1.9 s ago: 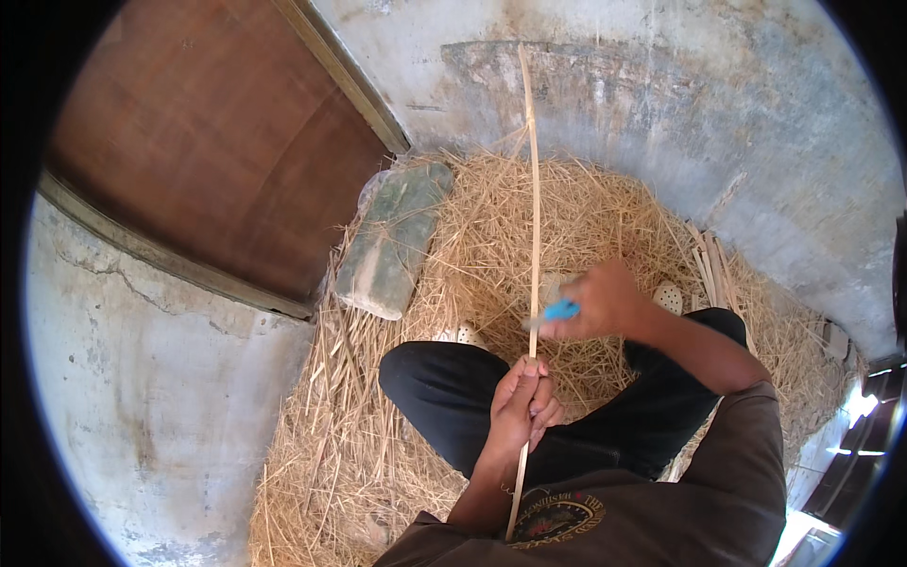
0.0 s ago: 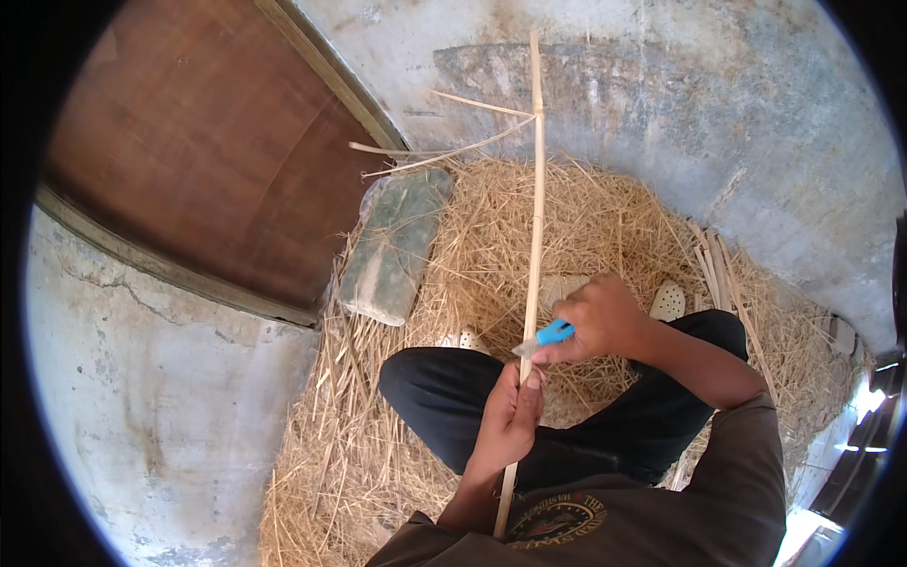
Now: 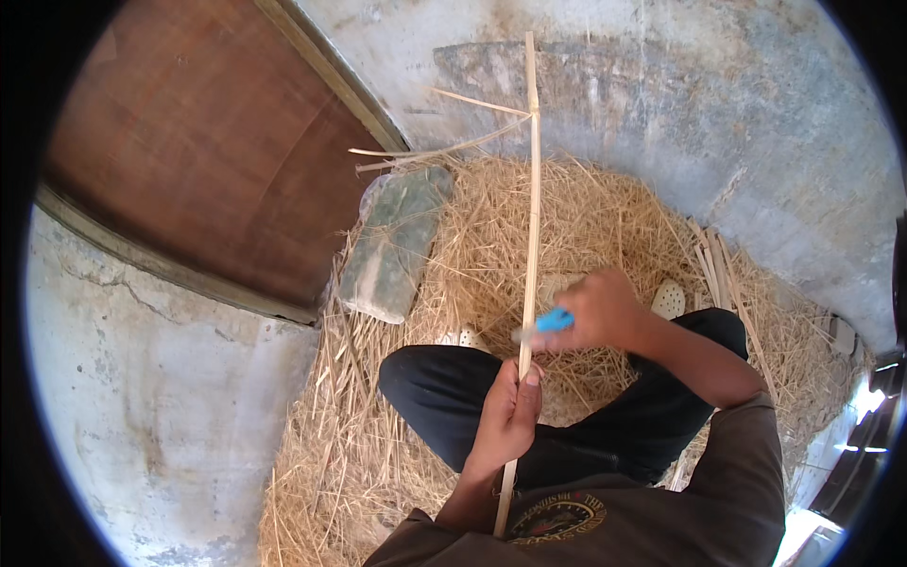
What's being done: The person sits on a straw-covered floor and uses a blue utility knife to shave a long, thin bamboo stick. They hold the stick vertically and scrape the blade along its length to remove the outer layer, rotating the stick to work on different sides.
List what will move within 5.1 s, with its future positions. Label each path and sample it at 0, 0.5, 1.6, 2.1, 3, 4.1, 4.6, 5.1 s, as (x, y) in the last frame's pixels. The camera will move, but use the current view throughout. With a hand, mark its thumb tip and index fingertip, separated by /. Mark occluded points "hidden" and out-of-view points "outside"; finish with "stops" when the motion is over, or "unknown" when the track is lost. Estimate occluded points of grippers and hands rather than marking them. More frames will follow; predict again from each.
long thin bamboo stick: (531, 283) (538, 285) (545, 295) (525, 294) (561, 304) (544, 280) (536, 289) (526, 288)
blue utility knife: (551, 322) (561, 295) (645, 190) (552, 323) (592, 189) (562, 320) (555, 329) (555, 279)
left hand: (535, 376)/(541, 379) (543, 379)/(548, 384) (532, 390)/(545, 390) (538, 387)/(535, 373) (580, 424)/(559, 395) (562, 377)/(553, 366) (567, 402)/(543, 387) (571, 412)/(539, 395)
right hand: (540, 330)/(582, 305) (544, 317)/(584, 286) (615, 192)/(648, 213) (537, 351)/(579, 324) (571, 194)/(612, 206) (549, 343)/(592, 316) (539, 360)/(582, 322) (538, 303)/(585, 275)

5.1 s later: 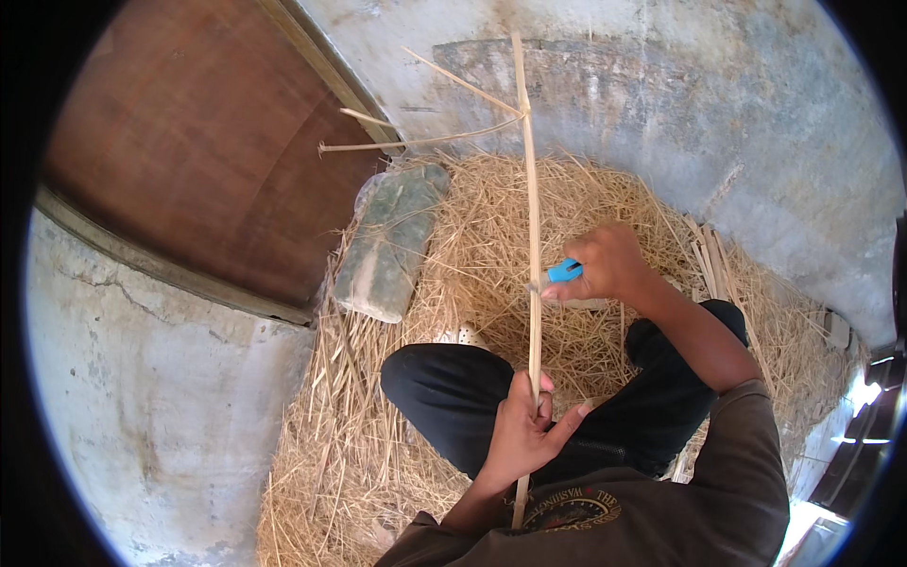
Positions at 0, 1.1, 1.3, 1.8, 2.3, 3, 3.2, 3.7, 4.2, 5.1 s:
long thin bamboo stick: (534, 281) (539, 277) (533, 277) (540, 291) (572, 300) (573, 315) (554, 313) (508, 295) (528, 289) (542, 302)
blue utility knife: (563, 272) (588, 289) (572, 321) (567, 275) (598, 197) (633, 193) (646, 174) (551, 318) (550, 332) (561, 298)
left hand: (582, 406)/(550, 389) (551, 375)/(550, 360) (540, 372)/(542, 348) (544, 389)/(536, 356) (558, 409)/(554, 379) (531, 421)/(541, 401) (509, 436)/(517, 418) (511, 386)/(525, 378) (536, 393)/(536, 379) (540, 416)/(540, 402)
right hand: (546, 297)/(591, 268) (576, 312)/(615, 295) (556, 349)/(600, 320) (548, 305)/(594, 283) (574, 205)/(616, 216) (620, 205)/(648, 193) (648, 195)/(675, 195) (538, 331)/(577, 310) (537, 341)/(580, 316) (543, 310)/(583, 292)

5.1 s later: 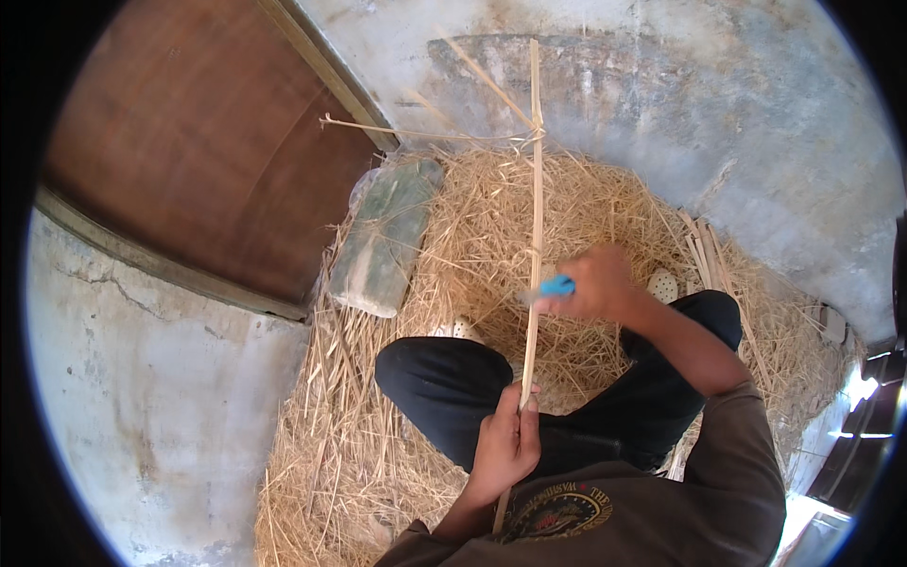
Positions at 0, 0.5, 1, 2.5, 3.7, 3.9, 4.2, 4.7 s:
long thin bamboo stick: (534, 291) (561, 290) (539, 284) (528, 289) (539, 290) (546, 301) (555, 301) (540, 256)
blue utility knife: (554, 288) (587, 172) (601, 202) (540, 316) (555, 293) (586, 201) (607, 167) (590, 241)
left hand: (534, 405)/(534, 391) (552, 410)/(554, 396) (535, 381)/(544, 374) (518, 385)/(512, 356) (523, 399)/(522, 377) (525, 414)/(525, 388) (524, 419)/(522, 390) (529, 344)/(547, 336)
right hand: (536, 299)/(576, 282) (563, 175)/(602, 188) (571, 212)/(615, 223) (528, 335)/(572, 310) (543, 301)/(578, 283) (564, 216)/(599, 225) (588, 171)/(627, 181) (565, 254)/(584, 268)

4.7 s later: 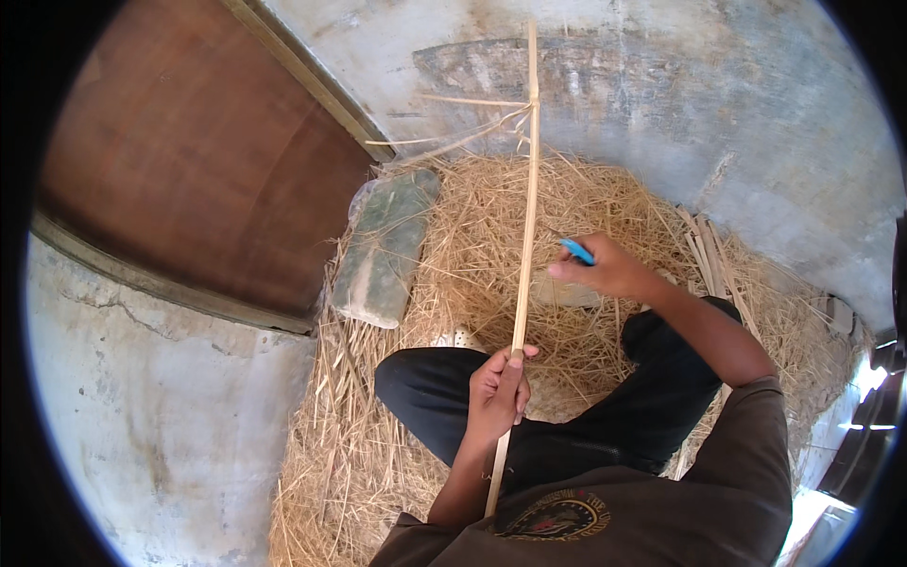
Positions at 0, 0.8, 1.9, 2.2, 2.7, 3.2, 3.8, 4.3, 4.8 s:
long thin bamboo stick: (526, 269) (419, 221) (399, 198) (457, 197) (439, 188) (433, 183) (444, 174) (461, 176) (468, 166)
blue utility knife: (577, 251) (552, 203) (695, 381) hidden hidden hidden hidden hidden hidden
dark-handled machete: hidden hidden hidden (687, 403) (687, 403) (687, 403) (687, 403) (687, 403) (778, 359)
left hand: (517, 358)/(536, 349) (377, 242)/(373, 201) (426, 212)/(455, 207) (480, 216)/(501, 212) (523, 198)/(528, 198) (526, 207)/(534, 211) (528, 212)/(531, 210) (505, 189)/(518, 203) (509, 202)/(520, 220)
right hand: (551, 266)/(572, 279) (561, 207)/(560, 205) (683, 386)/(695, 382) (638, 442)/(645, 438) (645, 451)/(654, 455) (645, 452)/(660, 455) (637, 455)/(649, 458) (642, 464)/(650, 468) (720, 423)/(724, 424)

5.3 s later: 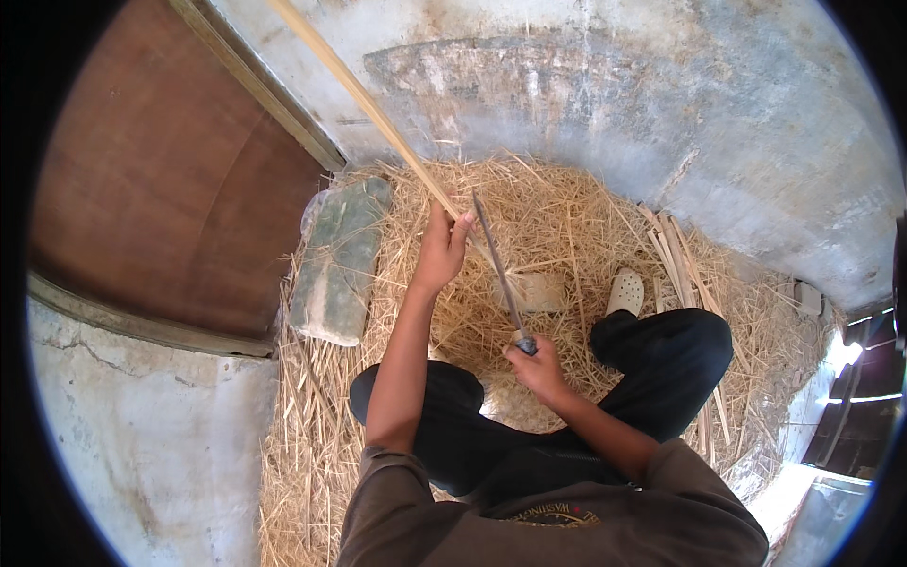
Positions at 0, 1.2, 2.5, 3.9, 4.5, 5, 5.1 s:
long thin bamboo stick: (418, 167) (397, 188) (393, 195) (411, 192) (421, 182) (382, 198) (380, 207)
dark-handled machete: (500, 276) (522, 301) (514, 290) (519, 295) (535, 309) (503, 279) (497, 297)
left hand: (465, 215)/(460, 202) (421, 208)/(457, 225) (405, 206)/(439, 224) (418, 204)/(452, 223) (433, 197)/(463, 218) (392, 210)/(427, 226) (388, 218)/(421, 231)
right hand: (506, 349)/(513, 353) (520, 348)/(527, 355) (517, 349)/(528, 354) (521, 332)/(529, 335) (537, 354)/(547, 362) (504, 339)/(511, 348) (497, 341)/(505, 348)

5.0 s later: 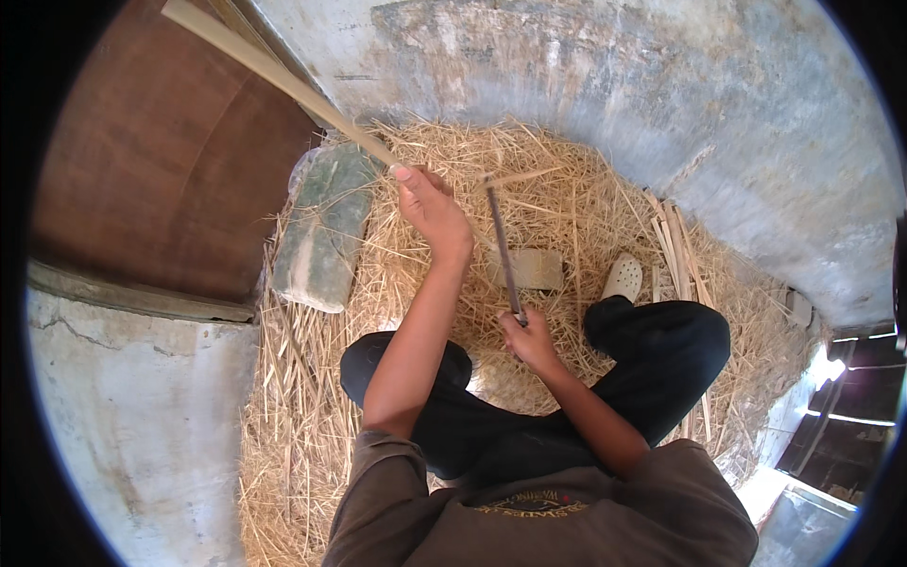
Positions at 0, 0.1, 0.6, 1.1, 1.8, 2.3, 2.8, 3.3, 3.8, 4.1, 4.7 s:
long thin bamboo stick: (385, 156) (382, 166) (353, 195) (364, 193) (369, 178) (356, 194) (356, 193) (346, 197) (354, 185) (370, 171) (376, 157)
dark-handled machete: (503, 252) (496, 271) (468, 272) (492, 259) (466, 258) (487, 265) (451, 246) (486, 251) (457, 236) (468, 250) (460, 230)
left hand: (397, 170)/(433, 191) (391, 179)/(427, 196) (359, 202)/(401, 209) (376, 185)/(413, 199) (374, 189)/(414, 199) (364, 200)/(404, 212) (363, 203)/(400, 211) (350, 203)/(389, 212) (355, 194)/(399, 209) (364, 183)/(410, 204) (373, 165)/(413, 197)
right hand: (502, 317)/(508, 326) (493, 319)/(501, 327) (478, 311)/(485, 313) (493, 305)/(501, 308) (475, 320)/(485, 324) (482, 307)/(490, 312) (465, 307)/(474, 308) (473, 299)/(483, 304) (465, 299)/(473, 303) (472, 298)/(482, 301) (473, 298)/(479, 293)

